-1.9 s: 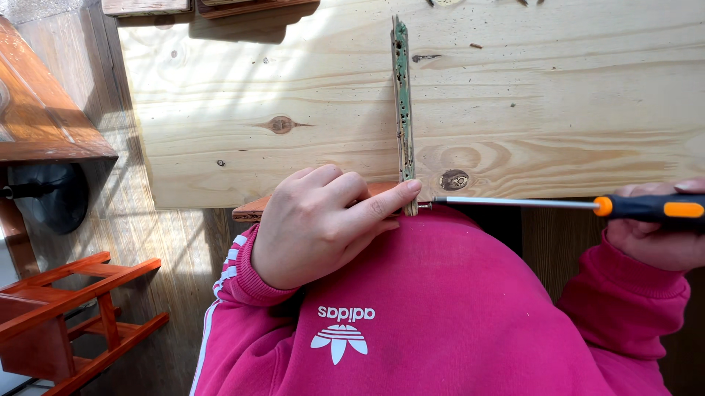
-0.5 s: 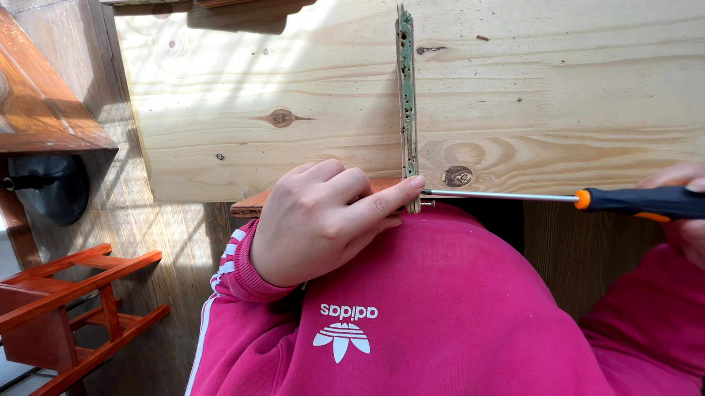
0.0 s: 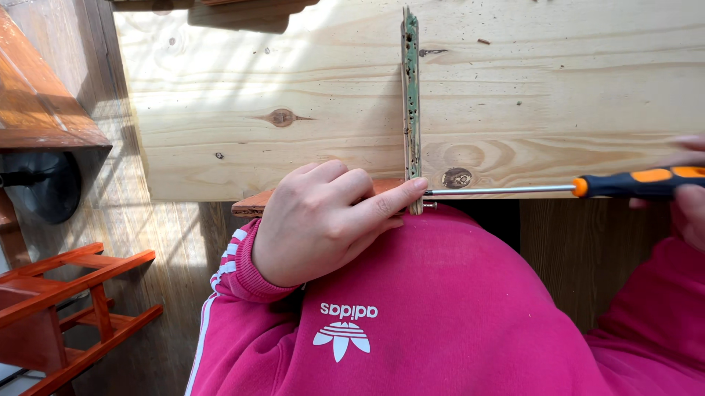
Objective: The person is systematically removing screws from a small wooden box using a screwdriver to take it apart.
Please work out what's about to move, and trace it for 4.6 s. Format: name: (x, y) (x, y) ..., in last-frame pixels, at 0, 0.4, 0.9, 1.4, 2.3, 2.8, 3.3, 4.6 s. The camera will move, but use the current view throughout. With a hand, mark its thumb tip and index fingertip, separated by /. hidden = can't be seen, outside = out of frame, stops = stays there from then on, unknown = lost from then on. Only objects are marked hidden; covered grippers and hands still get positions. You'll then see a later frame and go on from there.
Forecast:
black and orange screwdriver: (580, 187) (573, 181) (568, 189) (568, 180) (575, 178) (584, 165) (585, 171) (600, 164)
pale wooden panel with green edge: (411, 112) (409, 116) (408, 119) (407, 129) (403, 132) (403, 129) (403, 134) (405, 134)
reddish-brown wooden panel: (316, 199) (314, 202) (310, 203) (311, 212) (311, 217) (312, 213) (314, 218) (315, 218)
metal screw: (431, 206) (431, 206) (431, 206) (431, 206) (432, 205) (437, 192) (437, 198) (438, 199)
right hand: (681, 188)/(646, 169) (626, 147)/(616, 174) (604, 164)/(595, 184) (609, 154)/(600, 176) (632, 145)/(627, 166) (639, 148)/(644, 159) (628, 154)/(632, 163) outside/(700, 139)

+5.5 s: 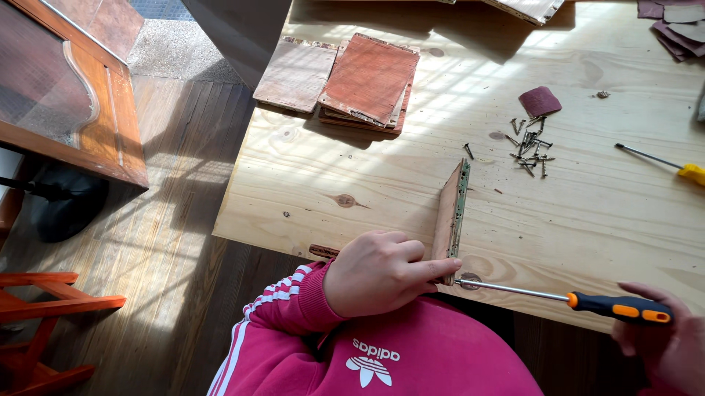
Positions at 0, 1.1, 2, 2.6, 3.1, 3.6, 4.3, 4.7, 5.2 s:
black and orange screwdriver: (573, 300) (584, 304) (584, 301) (559, 295) (555, 288) (553, 288) (549, 284) (547, 276) (549, 278)
pale wooden panel with green edge: (451, 222) (450, 224) (458, 219) (466, 207) (466, 209) (465, 209) stops
reddish-brown wooden panel: (372, 263) (372, 265) (379, 259) (399, 243) (399, 242) (396, 244) (390, 244) stops
metal screw: hidden hidden (459, 276) (470, 264) (470, 264) (470, 264) hidden hidden hidden
left hand: (427, 273)/(460, 262) (432, 283)/(458, 264) (438, 276)/(465, 262) (448, 266)/(468, 254) (455, 268)/(471, 253) (449, 266)/(468, 255) (447, 267)/(467, 256) (440, 259)/(468, 255) (443, 265)/(467, 256)
right hand: (679, 309)/(632, 287) (683, 321)/(659, 288) (686, 333)/(644, 294) (631, 333)/(614, 322) (644, 310)/(606, 308) (634, 305)/(614, 302) (630, 291)/(607, 285) (634, 290)/(609, 276) (635, 303)/(610, 279)

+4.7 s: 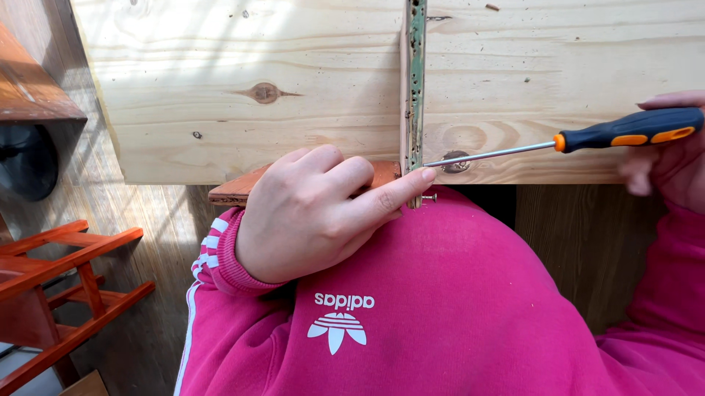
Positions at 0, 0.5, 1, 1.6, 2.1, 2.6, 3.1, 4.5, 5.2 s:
black and orange screwdriver: (560, 142) (563, 148) (568, 151) (572, 151) (574, 152) (573, 150) (576, 149) (571, 127) (571, 127)
pale wooden panel with green edge: (412, 97) (412, 97) (408, 95) (413, 94) (413, 95) (411, 94) (412, 96) (408, 116) (396, 119)
metal screw: (425, 165) (422, 166) (424, 167) (425, 166) (427, 165) (426, 166) (428, 165) hidden outside
left hand: (393, 183)/(432, 172) (398, 193)/(431, 175) (389, 183)/(431, 173) (395, 192)/(432, 175) (394, 190)/(434, 176) (391, 189)/(431, 175) (391, 188)/(432, 175) (399, 221)/(429, 193) (392, 218)/(425, 194)
right hand: (687, 125)/(650, 106) (684, 146)/(651, 111) (703, 144)/(673, 112) outside/(662, 115) outside/(667, 112) outside/(665, 114) outside/(670, 111) (419, 181)/(423, 169) (447, 161)/(448, 151)

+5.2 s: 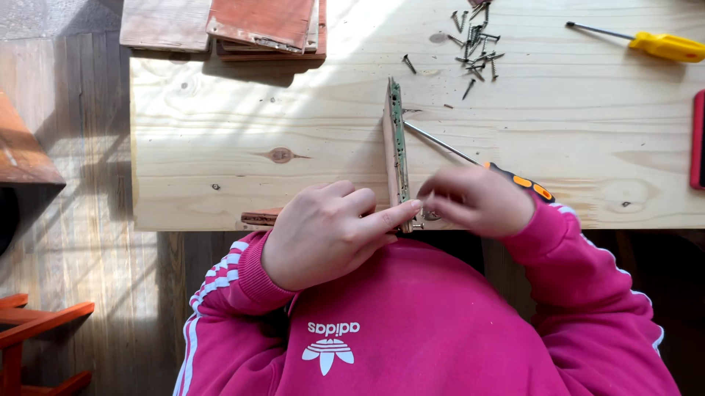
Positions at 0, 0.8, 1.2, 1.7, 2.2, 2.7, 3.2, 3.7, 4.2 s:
pale wooden panel with green edge: (395, 154) (395, 164) (393, 161) (389, 164) (394, 166) (396, 170) (354, 168) outside outside
reddish-brown wooden panel: (317, 220) (318, 220) (317, 219) (321, 217) (249, 108) outside stops
metal screw: (425, 201) (433, 103) stops
left hand: (392, 228)/(417, 205) (392, 238)/(418, 209) (392, 237)/(417, 208) (390, 247)/(416, 205) (237, 74)/(232, 34) outside (333, 155)/(326, 153) outside outside
right hand: (427, 197)/(427, 192) (471, 118)/(472, 100) (416, 227)/(413, 229) (444, 233)/(434, 120) (401, 253)/(389, 157) (405, 251)/(398, 158) (672, 150)/outside (603, 162)/(665, 137) (546, 168)/(581, 145)

